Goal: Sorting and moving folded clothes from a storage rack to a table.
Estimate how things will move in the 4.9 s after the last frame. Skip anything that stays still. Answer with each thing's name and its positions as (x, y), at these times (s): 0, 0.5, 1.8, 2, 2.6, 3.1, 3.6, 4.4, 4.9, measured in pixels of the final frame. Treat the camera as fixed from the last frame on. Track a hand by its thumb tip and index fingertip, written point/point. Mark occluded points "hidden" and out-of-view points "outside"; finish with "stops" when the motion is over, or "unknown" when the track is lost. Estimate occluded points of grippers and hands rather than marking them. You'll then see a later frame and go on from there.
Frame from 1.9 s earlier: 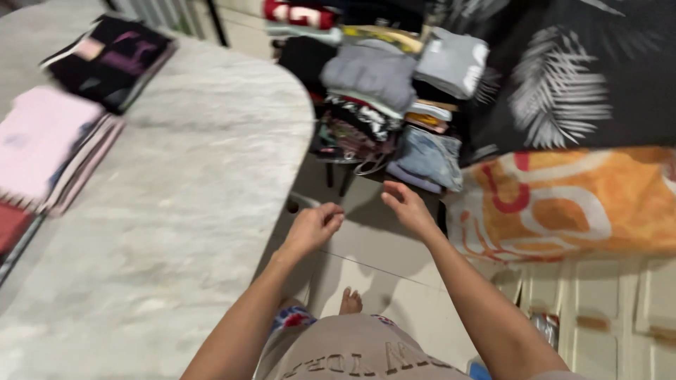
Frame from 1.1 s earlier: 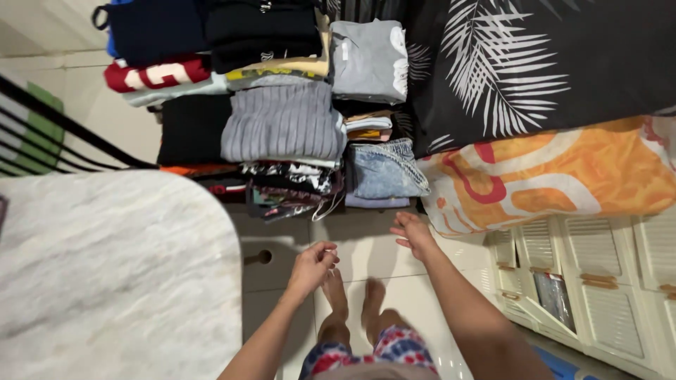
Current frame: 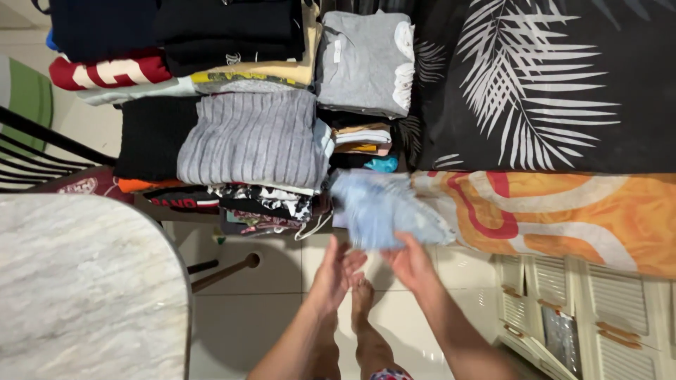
light blue denim shorts: (387, 211) (349, 275) (202, 367) outside outside outside outside outside outside
lavender garment with yellow star: (340, 216) (340, 216) (327, 220) (244, 270) outside outside outside outside outside
left hand: (336, 240)/(354, 243) (328, 280)/(332, 275) outside/(162, 376) outside outside outside outside outside outside
right hand: (399, 233)/(391, 228) (363, 292)/(357, 284) (358, 235)/(343, 213) (275, 284)/(261, 255) outside outside outside outside outside

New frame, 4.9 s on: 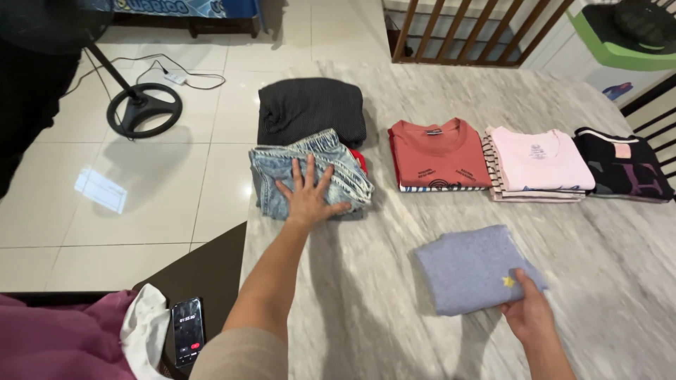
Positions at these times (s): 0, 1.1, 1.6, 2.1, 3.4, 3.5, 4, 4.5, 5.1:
light blue denim shorts: (309, 177) (322, 170) stops
lavender garment with yellow star: (477, 270) (332, 249) (314, 245) (287, 238) stops
left hand: (350, 208)/(332, 167) (350, 284)/(341, 254) (334, 284)/(328, 249) (523, 345)/(518, 337) outside outside outside outside outside
right hand: (520, 271)/(513, 267) (357, 284)/(355, 253) (366, 295)/(369, 256) (551, 352)/(544, 334) outside outside outside outside outside

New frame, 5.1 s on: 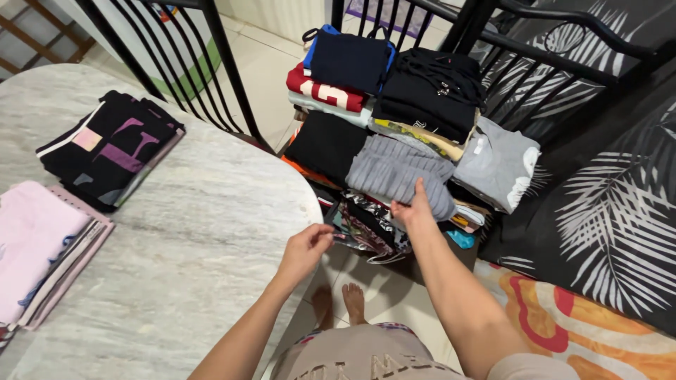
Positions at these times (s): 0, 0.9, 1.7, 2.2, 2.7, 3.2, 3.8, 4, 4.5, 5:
gray striped garment: (401, 175) (366, 140) (229, 257) (225, 262) (228, 265) (245, 256) (157, 351) outside outside outside
left hand: (329, 234)/(332, 229) (289, 193)/(296, 189) (213, 251)/(175, 244) (147, 275)/(154, 267) (148, 259)/(176, 251) (282, 259)/(260, 231) (88, 361)/(143, 317) outside/(109, 368) outside outside
right hand: (422, 176)/(406, 186) (372, 147)/(396, 137) (275, 227)/(274, 207) (277, 241)/(285, 196) (273, 237)/(273, 224) (263, 223)/(277, 228) (154, 295)/(145, 277) outside/(99, 364) outside outside/(132, 349)

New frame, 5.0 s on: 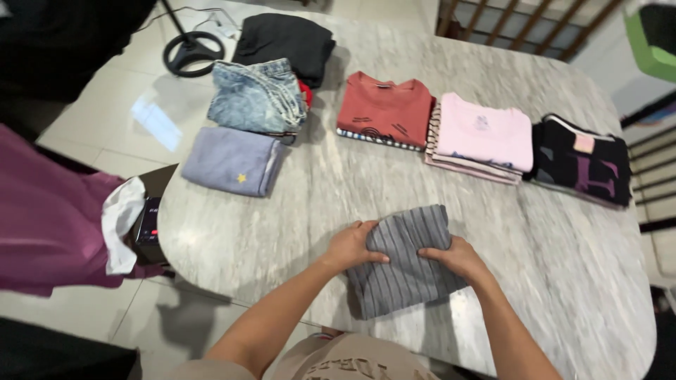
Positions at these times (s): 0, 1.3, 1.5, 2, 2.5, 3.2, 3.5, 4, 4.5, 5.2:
gray striped garment: (405, 261) (289, 39) (288, 13) (275, 33) stops
left hand: (386, 263)/(375, 223) (243, 33)/(249, 27) (243, 4)/outside (269, 40)/(264, 13) (270, 49)/(268, 33) (483, 341)/(492, 340) outside outside outside outside
right hand: (421, 256)/(436, 247) (315, 27)/(325, 17) (313, 3)/outside (276, 52)/(289, 24) (304, 73)/(318, 54) (526, 377)/(532, 365) outside outside outside outside

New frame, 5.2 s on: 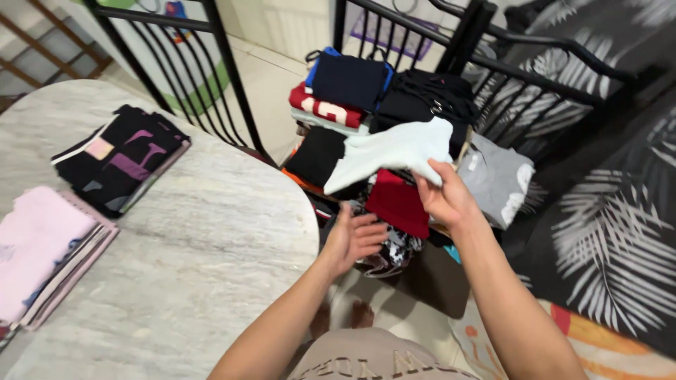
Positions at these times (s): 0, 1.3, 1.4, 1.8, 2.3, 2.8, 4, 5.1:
pale mint shirt: (393, 152) (198, 297) (169, 294) (11, 227) (54, 230) (52, 238) stops
left hand: (344, 204)/(374, 216) (120, 350)/(128, 339) (80, 353)/(88, 339) outside outside (12, 289)/outside (301, 239)/(302, 230) (317, 243)/(311, 226)
right hand: (433, 163)/(425, 157) (197, 279)/(203, 259) (166, 287)/(168, 267) outside (71, 215)/(64, 185) (79, 237)/(67, 221) (421, 226)/(422, 233) (394, 215)/(394, 200)

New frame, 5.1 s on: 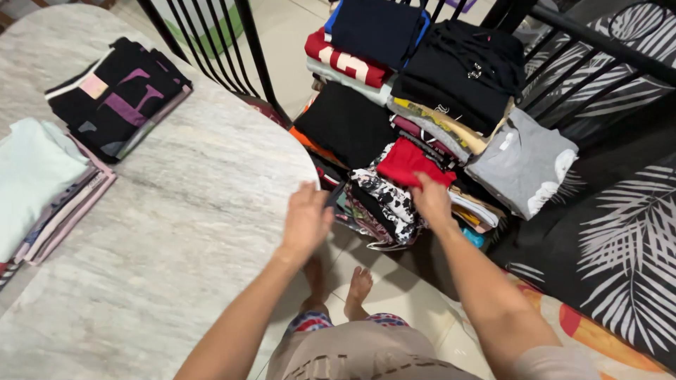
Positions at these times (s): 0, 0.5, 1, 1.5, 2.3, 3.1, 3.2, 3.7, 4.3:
stack of red and patterned clothes: (401, 185) (405, 189) (403, 189) (411, 187) (404, 188) (408, 186) (406, 186) (410, 182) (263, 163)
left hand: (328, 212)/(322, 193) (373, 236)/(371, 224) (363, 215)/(361, 205) (398, 226)/(395, 201) (377, 195)/(380, 193) (352, 195)/(364, 186) (366, 196)/(380, 191) (364, 184)/(390, 182) (168, 229)/(214, 185)
right hand: (412, 189)/(414, 172) (384, 216)/(403, 177) (414, 196)/(426, 171) (390, 222)/(420, 177) (413, 201)/(439, 164) (396, 202)/(433, 170) (393, 206)/(426, 171) (395, 214)/(419, 165) (246, 246)/(219, 176)

